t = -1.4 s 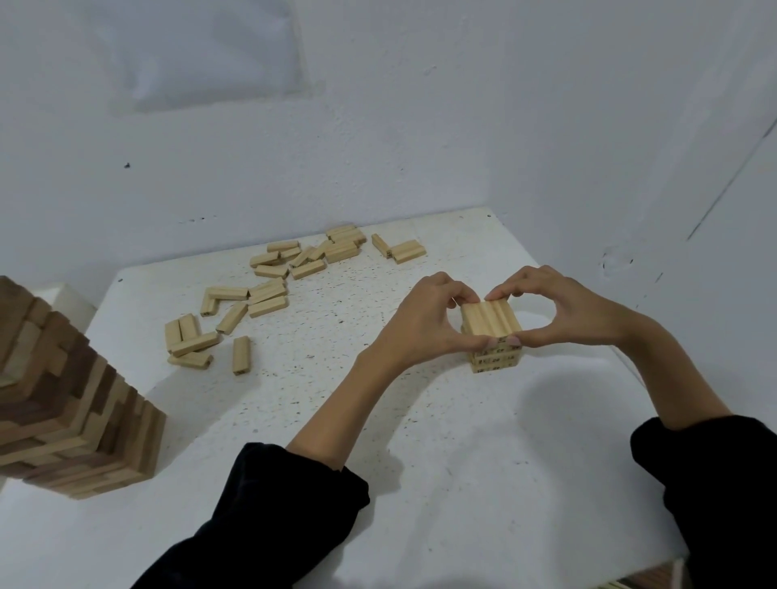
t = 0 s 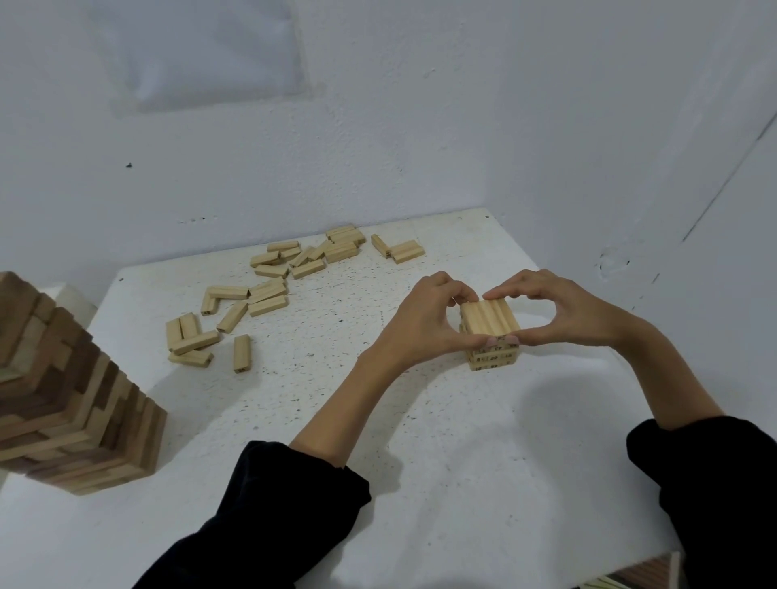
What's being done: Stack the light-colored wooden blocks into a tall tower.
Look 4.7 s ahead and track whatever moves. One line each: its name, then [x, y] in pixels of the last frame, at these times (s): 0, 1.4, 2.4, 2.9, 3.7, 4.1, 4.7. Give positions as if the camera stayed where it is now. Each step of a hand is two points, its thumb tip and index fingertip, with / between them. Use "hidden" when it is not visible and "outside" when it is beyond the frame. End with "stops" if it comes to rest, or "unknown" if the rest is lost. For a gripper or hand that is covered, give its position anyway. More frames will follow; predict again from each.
light wooden block: [380, 245] [381, 246] [376, 255] [332, 301] [313, 356] [325, 355] [330, 357]
light wooden block: [403, 248] [399, 244] [414, 256] [377, 293] [343, 373] [333, 366] [337, 368]
light wooden block: [409, 255] [413, 256] [426, 262] [400, 299] [368, 378] [350, 377] [343, 380]
left hand: [495, 340]/[479, 299] [368, 252]/[380, 236] [388, 261]/[374, 236] [348, 315]/[337, 274] [315, 355]/[322, 338] [321, 367]/[320, 331] [310, 352]/[318, 332]
right hand: [501, 341]/[483, 295] [410, 267]/[409, 256] [427, 276]/[429, 262] [397, 312]/[394, 293] [361, 393]/[353, 366] [344, 392]/[341, 340] [344, 388]/[344, 336]

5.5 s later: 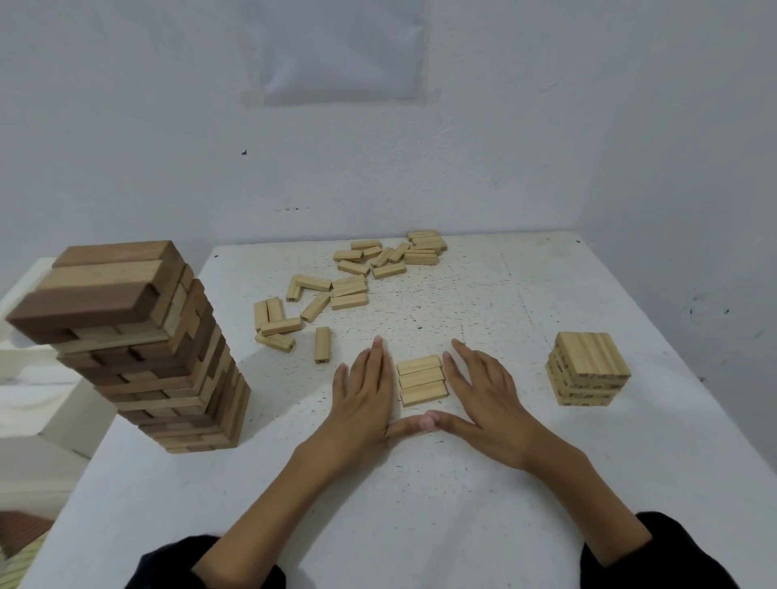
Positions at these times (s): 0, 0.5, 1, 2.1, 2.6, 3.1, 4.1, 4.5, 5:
light wooden block: [419, 366] [416, 362] [420, 366] [421, 365] [422, 366] [455, 345] [591, 332] stops
light wooden block: [421, 379] [418, 377] [422, 378] [422, 378] [423, 378] [456, 359] [597, 345] stops
light wooden block: [424, 393] [421, 393] [423, 391] [424, 393] [425, 392] [458, 376] [604, 360] stops
left hand: [437, 426]/[387, 338] [436, 423]/[392, 337] [422, 403]/[415, 351] [433, 434]/[396, 345] [422, 403]/[411, 351] [450, 385]/[441, 335] [609, 370]/[577, 324] [605, 369]/[572, 324] [549, 293]/[534, 300]
right hand: [437, 420]/[440, 346] [437, 422]/[436, 346] [430, 404]/[425, 353] [443, 420]/[438, 356] [430, 403]/[425, 353] [466, 390]/[461, 337] [605, 372]/[599, 322] [604, 373]/[599, 322] [708, 319]/[631, 290]

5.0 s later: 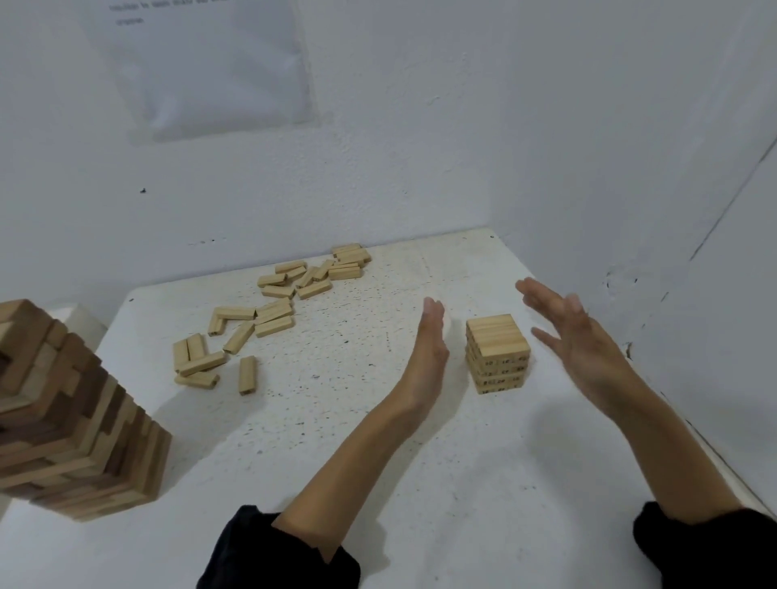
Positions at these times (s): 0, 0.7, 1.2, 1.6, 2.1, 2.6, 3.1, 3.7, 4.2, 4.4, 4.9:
light wooden block: [274, 325] [274, 325] [274, 325] hidden hidden hidden [282, 315] [325, 359] [319, 381] [334, 384] [344, 373]
light wooden block: [345, 268] [345, 268] [345, 268] [345, 268] [337, 275] [339, 285] [356, 298] [370, 369] [371, 383] [363, 366] [363, 363]
light wooden block: [345, 274] [345, 274] [345, 274] [345, 274] [341, 283] [341, 292] [363, 317] [385, 396] [402, 413] [396, 391] [399, 371]
left hand: [436, 294]/[442, 300] [462, 318]/[506, 316] [342, 269]/[325, 258] [297, 328]/[285, 309] [298, 325]/[285, 306] [298, 322]/[278, 302] [289, 329]/[285, 302] [333, 362]/[344, 344] [340, 408]/[328, 343] [363, 404]/[347, 353] [365, 391]/[348, 341]
right hand: [567, 298]/[518, 278] [543, 309]/[507, 299] [418, 265]/[412, 245] [337, 301]/[341, 270] [335, 291]/[342, 280] [333, 296]/[336, 279] [356, 322]/[352, 315] [378, 400]/[370, 394] [380, 438]/[390, 384] [376, 398]/[388, 374] [404, 379]/[405, 366]

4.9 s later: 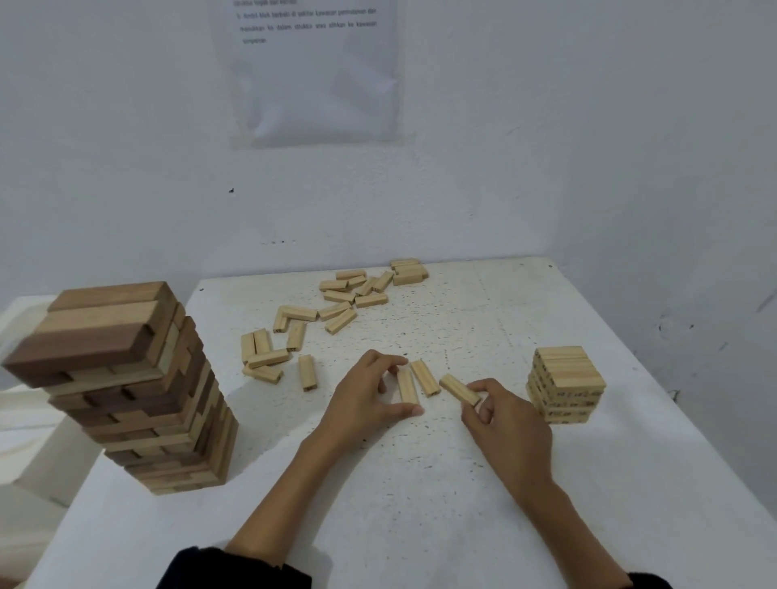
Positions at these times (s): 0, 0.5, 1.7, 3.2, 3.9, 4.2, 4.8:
light wooden block: [407, 385] [407, 386] [402, 393] [559, 356] stops
light wooden block: [425, 378] [421, 385] [417, 392] [573, 357] stops
light wooden block: [459, 390] [437, 387] [431, 391] [588, 357] stops
left hand: [425, 406]/[410, 354] [426, 402]/[416, 361] [420, 414]/[413, 372] [581, 380]/[563, 336] stops
right hand: [464, 398]/[465, 386] [451, 396]/[439, 378] [421, 413]/[413, 368] [587, 380]/[567, 334] stops

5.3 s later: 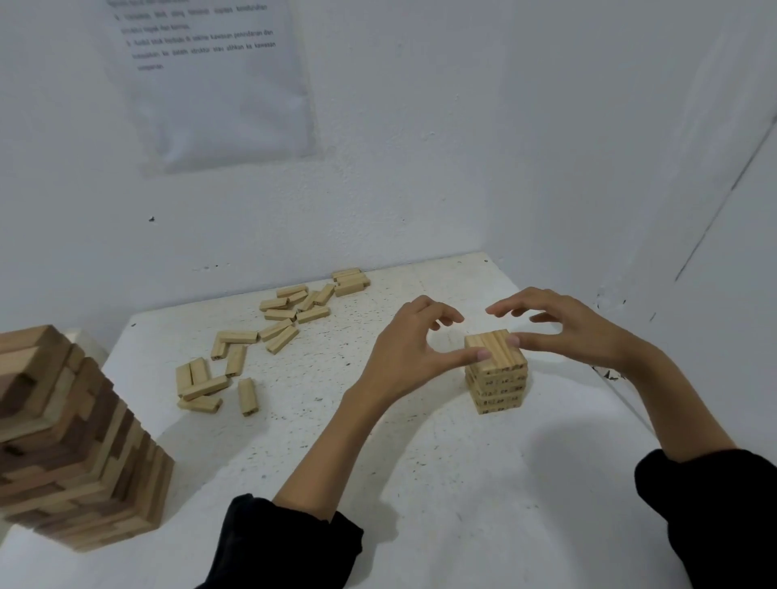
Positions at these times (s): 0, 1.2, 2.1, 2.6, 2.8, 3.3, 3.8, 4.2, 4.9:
light wooden block: [312, 315] [312, 315] [312, 315] [312, 315] [316, 313] [314, 319] [316, 322] [329, 365] [342, 429]
light wooden block: [350, 289] [344, 290] [352, 300] [353, 302] [353, 302] [355, 302] [370, 357] [387, 402] [378, 423]
light wooden block: [353, 282] [347, 280] [355, 293] hidden hidden hidden [372, 351] [390, 374] [387, 412]
left hand: [488, 351]/[466, 319] [313, 322]/[308, 303] [313, 321]/[308, 305] [314, 323]/[311, 307] [313, 323]/[311, 309] [312, 327]/[308, 319] [318, 326]/[313, 320] [334, 366]/[338, 346] [369, 444]/[345, 401]
right hand: [499, 339]/[487, 312] [343, 298]/[345, 287] [346, 300]/[350, 277] [354, 294]/[350, 273] [361, 311]/[357, 299] [356, 306]/[358, 298] [365, 351]/[364, 338] [386, 374]/[390, 372] [387, 415]/[378, 391]

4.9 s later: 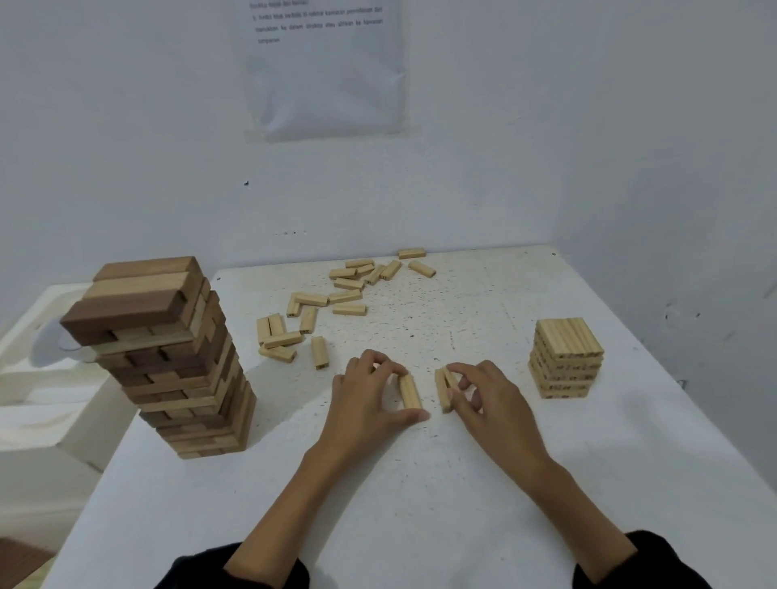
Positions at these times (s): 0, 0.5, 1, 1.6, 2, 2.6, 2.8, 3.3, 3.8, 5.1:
light wooden block: [409, 391] [400, 395] [395, 394] [405, 384] [426, 385] [424, 379] stops
light wooden block: [443, 391] [423, 395] [428, 391] [421, 391] [441, 392] [435, 389] [435, 390] [432, 388] stops
light wooden block: [453, 383] [444, 392] [444, 392] [447, 386] [463, 418] [461, 411] [451, 409] [442, 400] [430, 400] [430, 401]
left hand: [432, 409]/[411, 368] [422, 422]/[407, 371] [413, 417]/[405, 365] [457, 398]/[400, 340] [444, 406]/[434, 334] [422, 394]/[422, 343] [406, 384]/[410, 351] [433, 410]/[419, 342] [441, 425]/[405, 349] [453, 445]/[407, 364]
right hand: [451, 385]/[444, 363] [417, 418]/[417, 366] [418, 408]/[407, 352] [488, 372]/[456, 345] [477, 380]/[461, 361] [457, 430]/[461, 400] [461, 417]/[454, 390] [441, 409]/[441, 356] [448, 423]/[449, 355] [457, 415]/[449, 368]

